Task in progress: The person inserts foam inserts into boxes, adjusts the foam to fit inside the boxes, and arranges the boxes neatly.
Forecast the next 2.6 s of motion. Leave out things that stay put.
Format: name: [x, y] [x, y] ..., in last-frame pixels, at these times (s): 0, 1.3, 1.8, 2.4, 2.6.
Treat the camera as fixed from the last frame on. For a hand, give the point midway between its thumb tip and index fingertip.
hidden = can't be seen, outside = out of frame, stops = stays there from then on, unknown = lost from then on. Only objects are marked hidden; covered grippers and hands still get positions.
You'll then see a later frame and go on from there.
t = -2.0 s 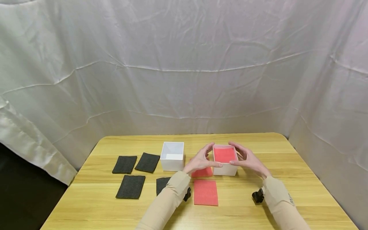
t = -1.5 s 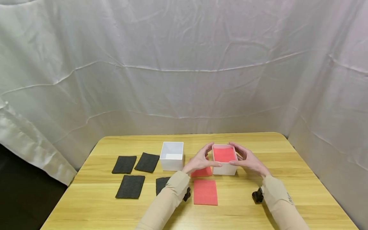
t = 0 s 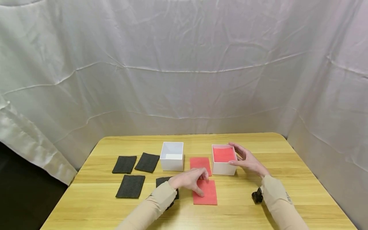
red foam square: [205, 192] [206, 184] [207, 169] [213, 156] [215, 153]
left hand: [207, 188] [205, 179] [206, 165] [211, 150] [210, 147]

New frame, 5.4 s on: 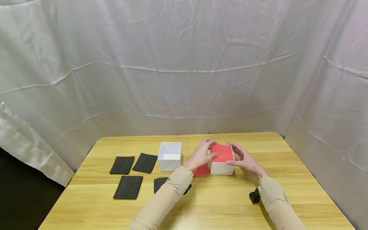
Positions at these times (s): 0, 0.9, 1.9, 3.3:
left hand: [218, 148] [219, 151] [221, 155] [227, 156]

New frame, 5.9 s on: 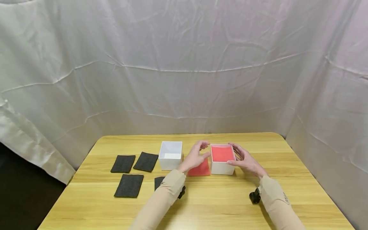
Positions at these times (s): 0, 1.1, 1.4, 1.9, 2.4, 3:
red foam square: [200, 169] [201, 167] [201, 167] [201, 166] [201, 165] [200, 158]
left hand: [212, 149] [203, 164] [204, 164] [204, 164] [204, 160] [199, 151]

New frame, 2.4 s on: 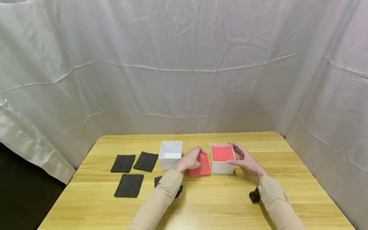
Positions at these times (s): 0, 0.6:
red foam square: [201, 165] [200, 157]
left hand: [204, 159] [199, 151]

